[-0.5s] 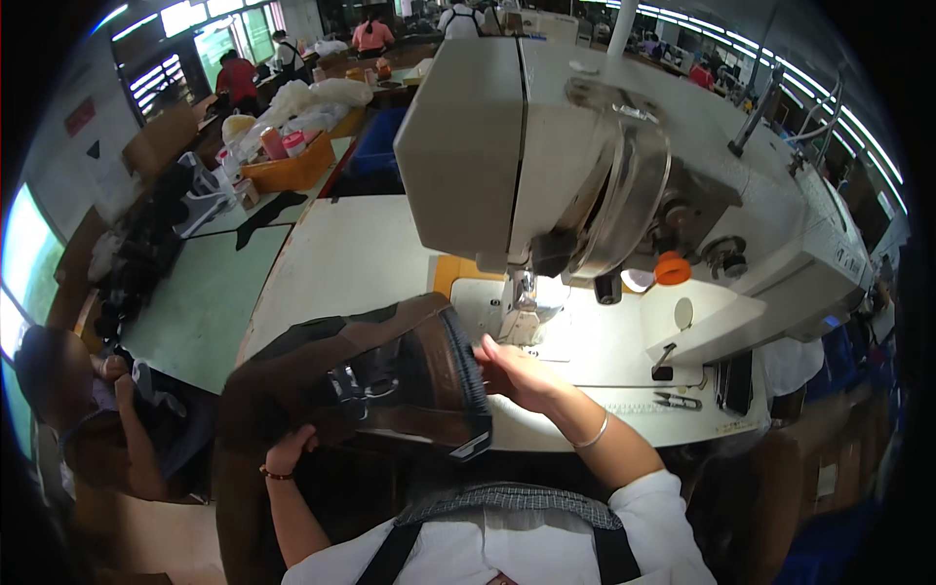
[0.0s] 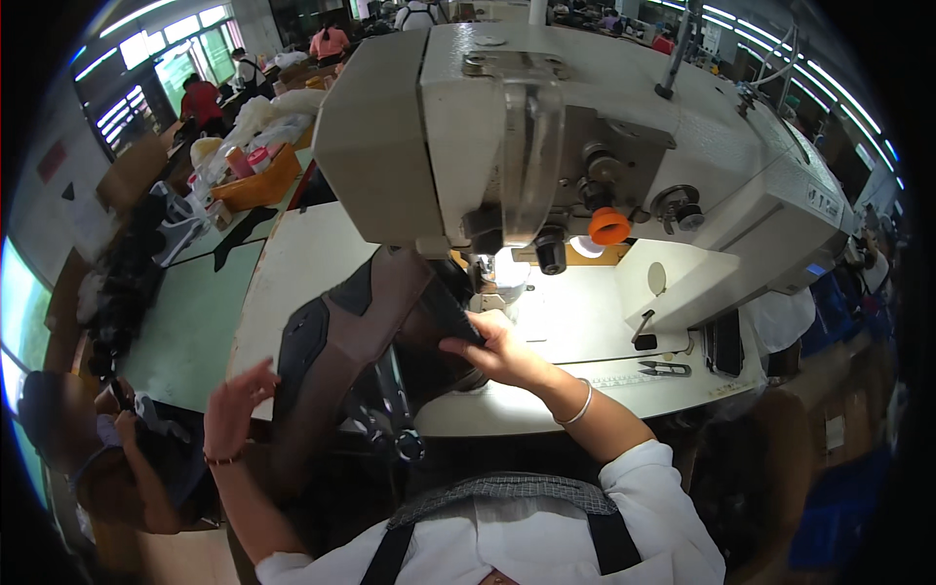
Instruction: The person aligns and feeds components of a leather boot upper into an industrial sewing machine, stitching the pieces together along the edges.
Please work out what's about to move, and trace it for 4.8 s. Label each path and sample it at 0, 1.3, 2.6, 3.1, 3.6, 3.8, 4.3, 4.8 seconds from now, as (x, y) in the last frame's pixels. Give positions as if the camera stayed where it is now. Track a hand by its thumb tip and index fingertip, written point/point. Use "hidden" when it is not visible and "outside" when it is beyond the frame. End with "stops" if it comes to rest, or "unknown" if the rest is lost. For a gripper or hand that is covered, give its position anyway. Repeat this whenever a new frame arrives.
brown and black leather boot upper: (369, 339) (403, 323) (410, 313) (412, 319) (420, 317) (410, 321) (401, 318) (391, 316)
left hand: (231, 381)/(264, 363) (322, 284)/(319, 278) (332, 267)/(322, 240) (329, 273)/(325, 258) (350, 289)/(323, 244) (459, 353)/(457, 313) (474, 349)/(472, 319) (475, 327)/(467, 300)
right hand: (444, 353)/(438, 338) (473, 331)/(461, 328) (483, 310)/(476, 303) (483, 315)/(478, 325) (472, 372)/(473, 360) (471, 388)/(472, 376) (467, 392)/(461, 380) (469, 364)/(463, 362)

